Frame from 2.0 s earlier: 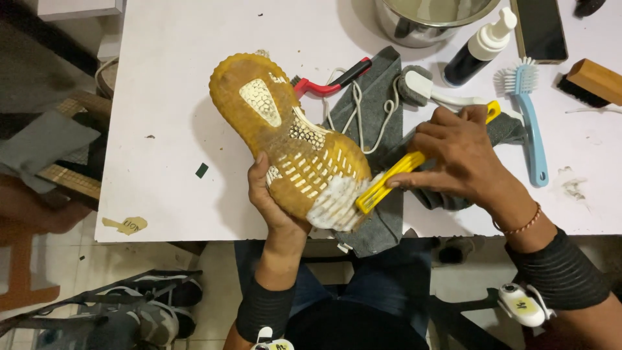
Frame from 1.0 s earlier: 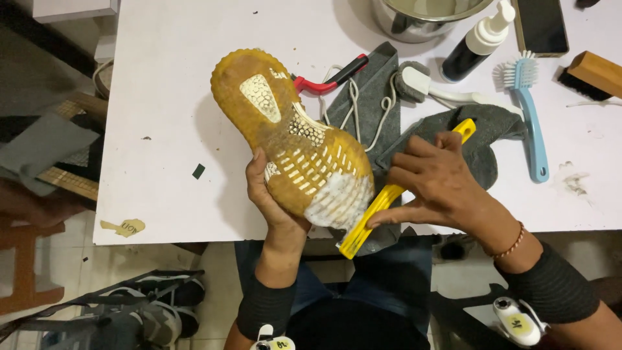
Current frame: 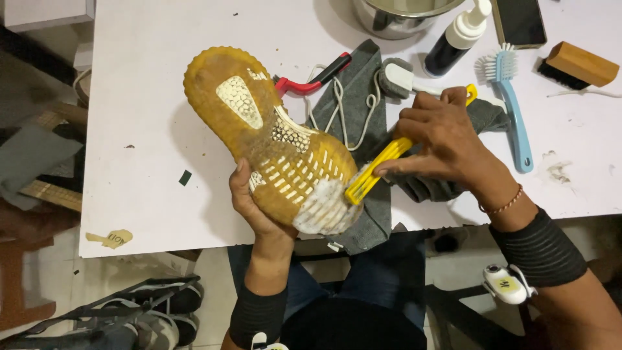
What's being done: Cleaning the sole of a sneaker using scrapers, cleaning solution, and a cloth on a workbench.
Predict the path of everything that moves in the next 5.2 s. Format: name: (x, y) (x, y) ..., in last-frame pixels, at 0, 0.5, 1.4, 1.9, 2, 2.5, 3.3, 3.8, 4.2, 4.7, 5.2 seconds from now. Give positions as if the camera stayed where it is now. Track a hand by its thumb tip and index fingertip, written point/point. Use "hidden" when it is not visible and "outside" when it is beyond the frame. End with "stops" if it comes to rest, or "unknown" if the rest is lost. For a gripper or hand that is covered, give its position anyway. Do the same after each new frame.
sneaker with amber rubber sole: (274, 142) (284, 142) (288, 139) (298, 139) (297, 141) (295, 143) (299, 150) (313, 149) (309, 153) (310, 153) (310, 147)
yellow scrub brush: (407, 142) (408, 152) (402, 160) (397, 168) (411, 148) (413, 134) (389, 160) (400, 157) (411, 141) stops
left hand: (244, 164)/(260, 135) (254, 166)/(273, 139) (270, 173)/(288, 142) (283, 171)/(299, 139) (278, 173)/(295, 140) (280, 174)/(294, 144) (290, 183)/(302, 150) (303, 179)/(317, 152) (298, 179)/(311, 146) (298, 177)/(310, 145) (299, 177)/(312, 153)
right hand: (379, 179)/(400, 145) (381, 194)/(395, 157) (370, 207)/(401, 169) (363, 217)/(390, 179) (380, 192)/(397, 155) (384, 171)/(403, 144) (360, 202)/(393, 172) (370, 200)/(405, 170) (384, 177)/(406, 154) (380, 180)/(399, 155) (379, 173)/(408, 151)

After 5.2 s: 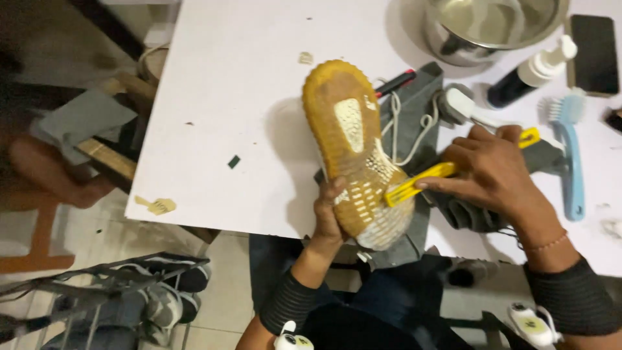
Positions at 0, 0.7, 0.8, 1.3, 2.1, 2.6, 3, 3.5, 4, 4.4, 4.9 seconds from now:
yellow scrub brush: (461, 164) (442, 192) (425, 202) (440, 204) (449, 195) (437, 205) (448, 200) (457, 195) (460, 192) (462, 188) (449, 196)
left hand: (343, 182)/(357, 161) (348, 183)/(355, 154) (349, 180)/(354, 153) (354, 179)/(356, 150) (352, 179)/(358, 150) (354, 178)/(358, 152) (352, 179)/(355, 150) (352, 179)/(356, 151) (350, 180)/(358, 151) (346, 172)/(348, 147) (344, 173)/(349, 146)
right hand: (423, 192)/(456, 175) (401, 225)/(437, 201) (386, 234)/(425, 209) (399, 233)/(436, 211) (409, 224)/(449, 204) (396, 237)/(430, 211) (402, 230)/(444, 210) (412, 222)/(458, 205) (422, 222)/(459, 204) (423, 216)/(453, 192) (410, 226)/(442, 201)

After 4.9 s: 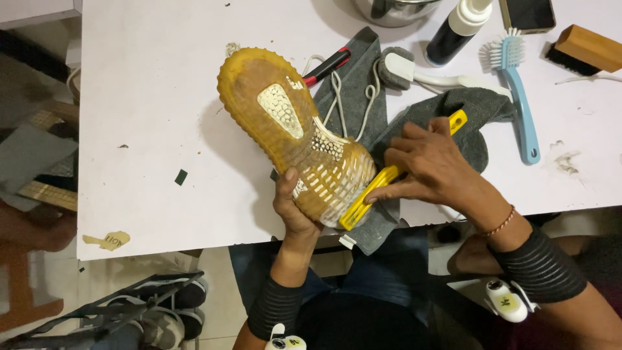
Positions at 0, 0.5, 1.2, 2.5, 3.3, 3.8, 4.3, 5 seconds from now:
sneaker with amber rubber sole: (298, 138) (271, 128) (259, 135) (259, 136) (260, 142) (263, 146) (271, 150) (279, 156)
yellow scrub brush: (401, 167) (386, 163) (403, 144) (378, 178) (392, 156) (383, 158) (375, 163) (389, 135)
left hand: (290, 164)/(294, 134) (253, 153)/(261, 128) (229, 151)/(241, 127) (224, 149)/(240, 126) (229, 159)/(244, 136) (235, 159)/(254, 138) (246, 167)/(265, 145) (254, 177)/(273, 150)
right hand: (368, 205)/(397, 173) (351, 201)/(382, 168) (369, 179)/(402, 148) (345, 218)/(376, 179) (361, 192)/(389, 159) (351, 200)/(382, 163) (345, 207)/(374, 169) (353, 178)/(383, 140)

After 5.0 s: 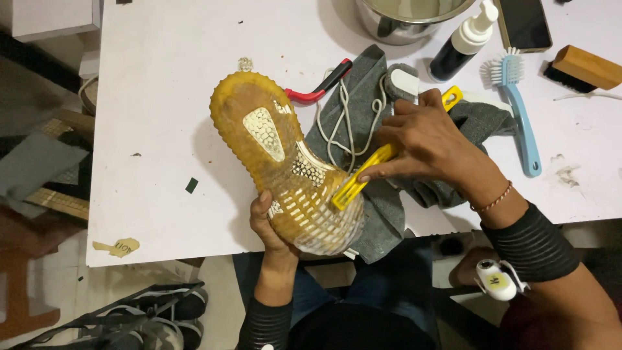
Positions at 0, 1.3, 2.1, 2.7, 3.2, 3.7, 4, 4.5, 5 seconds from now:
yellow scrub brush: (395, 146) (364, 157) (365, 152) (374, 140) (365, 151) (368, 153) (389, 132) (389, 136) (397, 139)
left hand: (264, 186)/(281, 160) (266, 199)/(284, 169) (271, 199)/(289, 170) (268, 198)/(287, 169) (265, 196)/(285, 164) (267, 194)/(284, 159) (270, 190)/(282, 162) (265, 178)/(283, 146) (262, 178)/(279, 149)
right hand: (361, 187)/(389, 151) (341, 207)/(374, 171) (344, 196)/(373, 166) (351, 184)/(382, 157) (340, 197)/(375, 161) (342, 198)/(374, 164) (362, 172)/(395, 145) (365, 172)/(375, 147) (373, 176)/(399, 152)

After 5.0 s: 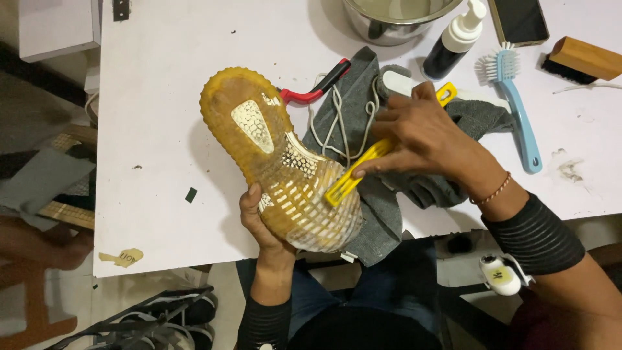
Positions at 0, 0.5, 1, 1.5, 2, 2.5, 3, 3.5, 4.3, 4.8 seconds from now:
sneaker with amber rubber sole: (281, 161) (281, 161) (281, 160) (274, 160) (258, 156) (243, 154) (241, 153) (248, 150) (268, 149) (268, 149)
yellow scrub brush: (389, 143) (388, 154) (386, 152) (383, 155) (385, 151) (385, 154) (379, 155) (384, 152) (355, 182) (358, 170)
left hand: (255, 187)/(273, 157) (257, 187)/(272, 158) (256, 184)/(272, 155) (251, 185)/(266, 155) (237, 186)/(250, 156) (227, 187)/(232, 147) (238, 185)/(239, 148) (250, 184)/(249, 147) (265, 183)/(268, 151) (265, 182)/(271, 148)
right hand: (365, 181)/(392, 155) (363, 197)/(388, 165) (362, 201)/(392, 163) (361, 198)/(392, 165) (359, 183)/(372, 158) (354, 188)/(382, 163) (342, 189)/(382, 162) (350, 183)/(382, 161) (321, 220)/(353, 188) (327, 207)/(346, 176)

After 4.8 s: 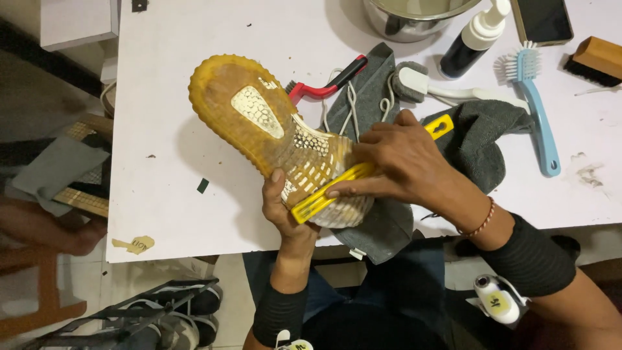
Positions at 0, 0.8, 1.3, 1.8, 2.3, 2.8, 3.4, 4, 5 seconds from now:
sneaker with amber rubber sole: (282, 142) (275, 144) (274, 142) (274, 144) (274, 144) (275, 145) (275, 149) stops
yellow scrub brush: (371, 166) (380, 171) (380, 176) (383, 173) (385, 174) (385, 177) (388, 180) (403, 163) (400, 167)
left hand: (278, 175)/(284, 141) (262, 173)/(274, 144) (263, 171)/(271, 142) (260, 170)/(269, 141) (259, 168)/(274, 140) (257, 168)/(272, 141) (253, 169)/(265, 144) (244, 169)/(254, 138) (240, 171)/(255, 141)
right hand: (339, 202)/(359, 172) (349, 205)/(374, 179) (347, 217)/(364, 181) (350, 217)/(373, 177) (349, 220)/(381, 178) (352, 221)/(386, 182) (361, 222)/(388, 185) (380, 205)/(402, 167) (383, 207)/(399, 174)

